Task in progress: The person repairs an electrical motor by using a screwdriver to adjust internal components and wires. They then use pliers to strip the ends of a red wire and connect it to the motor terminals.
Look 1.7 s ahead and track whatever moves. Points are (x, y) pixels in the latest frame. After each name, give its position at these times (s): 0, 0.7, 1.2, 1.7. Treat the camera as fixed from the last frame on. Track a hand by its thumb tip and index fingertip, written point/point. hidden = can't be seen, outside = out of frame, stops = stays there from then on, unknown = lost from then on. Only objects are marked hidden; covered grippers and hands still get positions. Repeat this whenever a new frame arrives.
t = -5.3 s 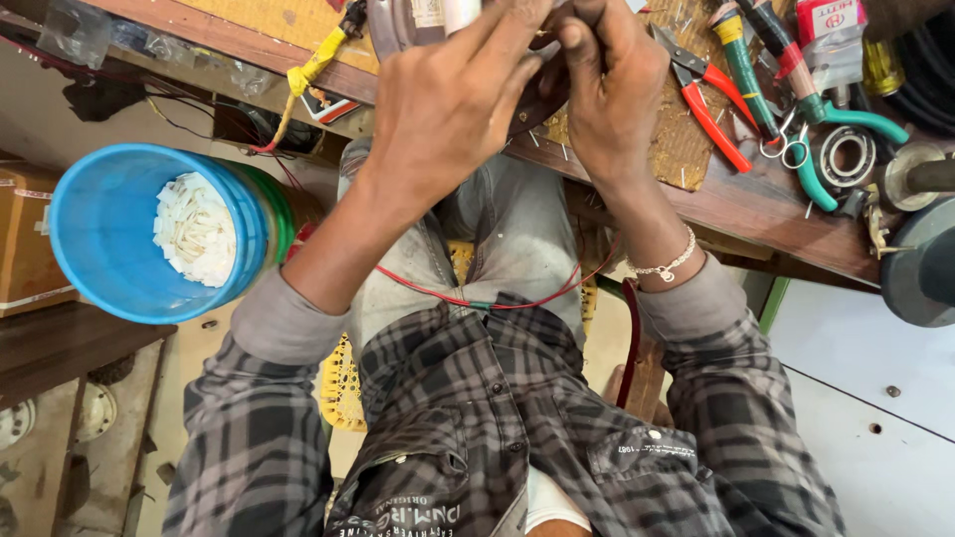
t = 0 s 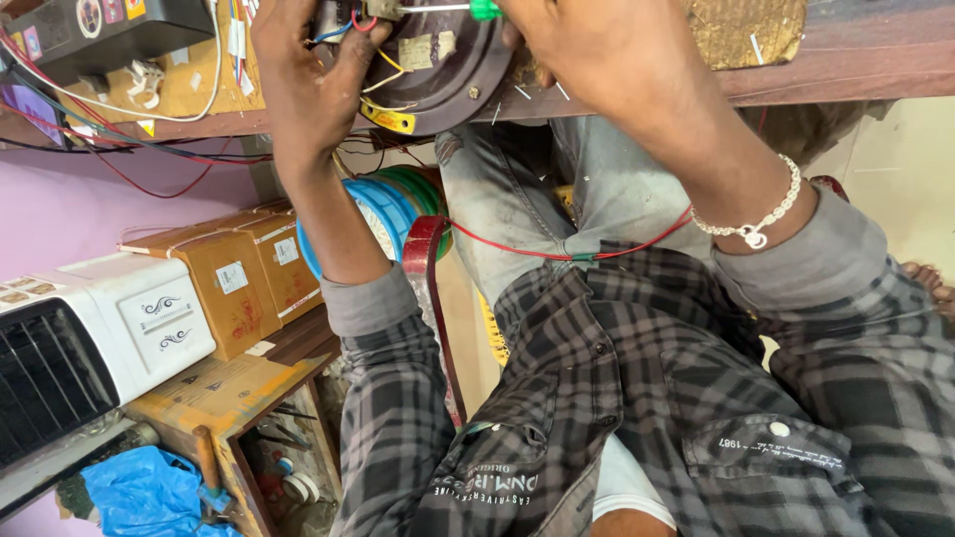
green-handled screwdriver: (480, 9) hidden hidden outside
left hand: (377, 29)/outside (381, 12)/outside stops

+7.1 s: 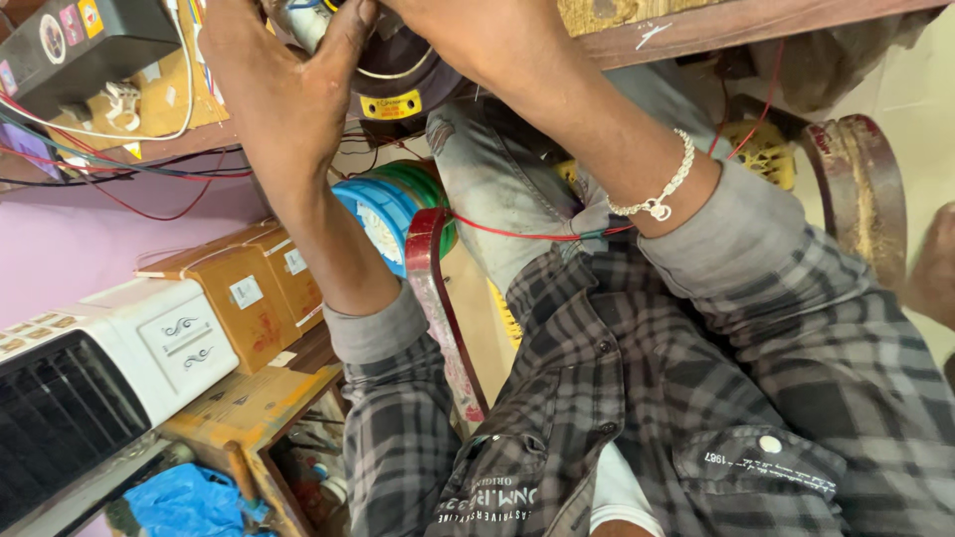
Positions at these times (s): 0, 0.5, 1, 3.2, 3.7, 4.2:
round maroon fan motor: (391, 48) (374, 43) hidden (397, 29) (392, 37) (363, 28)
left hand: outside (344, 4)/outside unknown

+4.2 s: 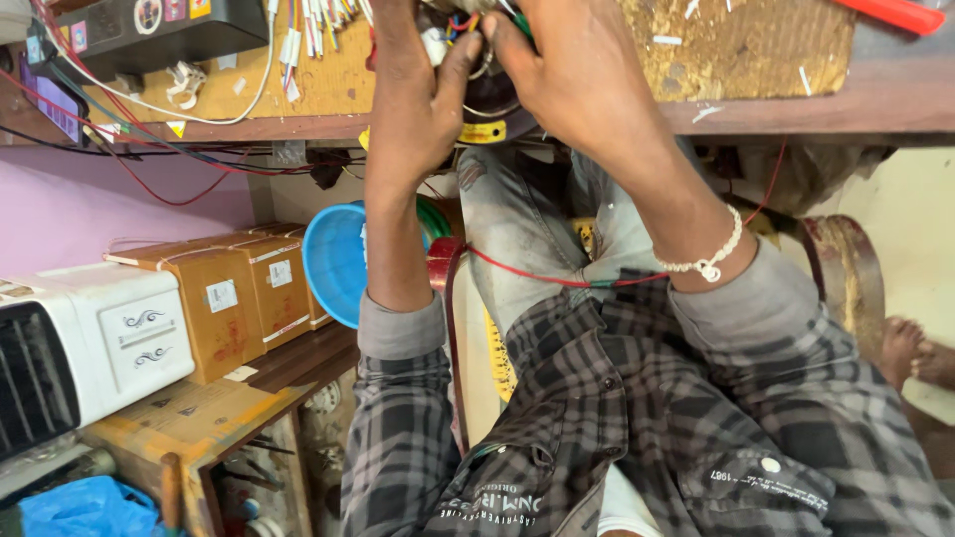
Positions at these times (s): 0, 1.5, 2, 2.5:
round maroon fan motor: (477, 67) hidden (499, 67) (504, 64)

